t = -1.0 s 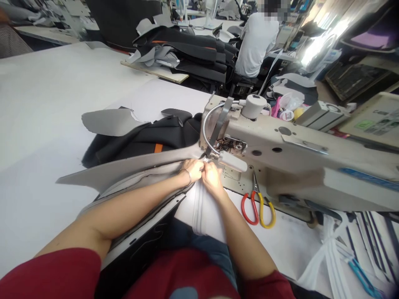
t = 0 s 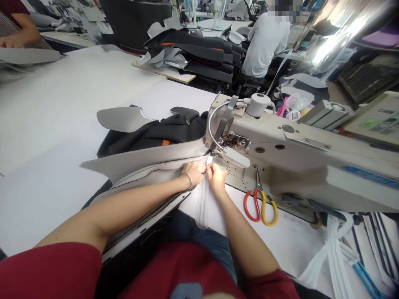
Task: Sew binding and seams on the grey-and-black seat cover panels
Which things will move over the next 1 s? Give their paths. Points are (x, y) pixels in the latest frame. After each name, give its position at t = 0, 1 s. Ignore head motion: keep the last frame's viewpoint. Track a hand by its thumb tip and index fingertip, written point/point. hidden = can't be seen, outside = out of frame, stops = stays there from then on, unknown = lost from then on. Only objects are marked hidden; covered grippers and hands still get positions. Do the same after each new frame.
black-and-grey seat cover with orange stripe: (153, 159) (160, 152)
left hand: (201, 174)/(205, 174) (208, 166)/(207, 167)

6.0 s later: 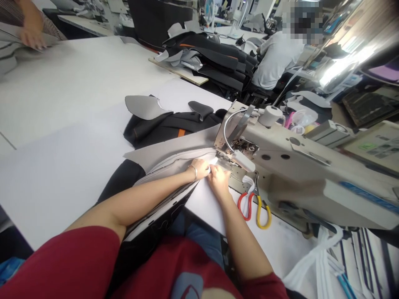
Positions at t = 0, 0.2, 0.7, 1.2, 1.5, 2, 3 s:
left hand: (208, 170)/(207, 173) (209, 167)/(208, 170) (212, 167)/(205, 168) (207, 174)/(206, 172) (208, 174)/(207, 173) (215, 175)/(212, 169) (208, 174)/(209, 174)
right hand: (212, 172)/(209, 168) (213, 170)/(211, 163) (215, 170)/(212, 167) (214, 171)/(212, 168) (213, 171)/(209, 166) (216, 171)/(215, 164) (190, 190)/(187, 185)

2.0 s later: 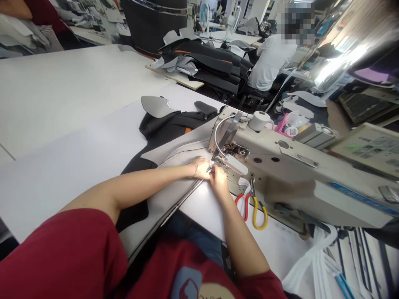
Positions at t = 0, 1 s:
right hand: (212, 175)/(211, 168) (185, 195)/(182, 190)

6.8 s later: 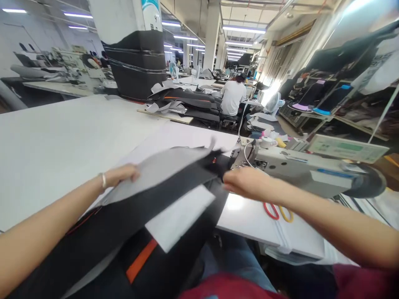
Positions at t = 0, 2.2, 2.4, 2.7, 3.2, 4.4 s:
black-and-grey seat cover with orange stripe: (159, 253) (178, 189) (175, 194) (180, 196) (182, 209) (180, 215)
grey-and-black side panel with white patch: (143, 199) (158, 179) (158, 179) (158, 179) (153, 211) hidden
thin black strip: hidden (194, 135) (202, 143) stops
left hand: (136, 174)/(136, 175) (201, 194)/(206, 188) (203, 195)/(206, 187) (212, 188)/(211, 186) (182, 187)/(186, 176) unknown
right hand: (225, 186)/(230, 187) (195, 151)/(192, 151) (209, 163)/(206, 158) (219, 188)/(213, 180) (214, 193)/(206, 187) (211, 209)/(207, 192)

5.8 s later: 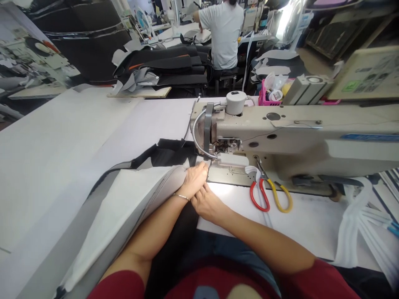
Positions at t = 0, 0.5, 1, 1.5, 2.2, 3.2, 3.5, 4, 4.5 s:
black-and-grey seat cover with orange stripe: (171, 224) (177, 228) (179, 228) (167, 239) (169, 242) (181, 233) (181, 234) (187, 221) (181, 168)
grey-and-black side panel with white patch: (128, 212) (137, 211) (139, 212) (158, 202) (159, 205) (158, 199) (160, 197) (163, 199) (198, 185)
left hand: (204, 169)/(206, 168) (206, 169)/(206, 169) (206, 167)/(207, 168) (202, 172)/(201, 172) (200, 183)/(208, 181) (202, 182)/(211, 176) (205, 173)/(210, 169) (205, 176)/(212, 171) (207, 181)/(211, 177)
right hand: (195, 201)/(190, 193) (198, 200)/(193, 192) (202, 193)/(199, 191) (203, 200)/(204, 191) (208, 192)/(207, 195) (205, 200)/(206, 205) (208, 190)/(208, 194) (225, 198)/(224, 199) outside

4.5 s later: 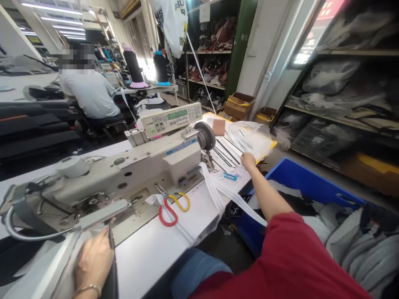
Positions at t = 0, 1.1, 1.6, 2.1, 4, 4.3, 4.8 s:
black-and-grey seat cover with orange stripe: (44, 270) (37, 276) (27, 291) outside outside outside outside
grey-and-black side panel with white patch: (53, 274) (41, 280) (28, 296) outside outside outside outside
flat white strip with dark edge: hidden (236, 149) (235, 146) (231, 153) (121, 278) (117, 282) (116, 280)
left hand: (107, 245)/(114, 234) (104, 243)/(113, 230) (103, 243)/(113, 229) (98, 243)/(101, 240) (94, 251)/(102, 245) (96, 251)/(105, 244) (99, 250)/(107, 244)
right hand: (242, 156)/(242, 156) (235, 157)/(239, 154) (236, 159)/(238, 156) (207, 165)/(214, 151) (108, 247)/(104, 250) (107, 258)/(105, 255) (105, 258)/(103, 260)

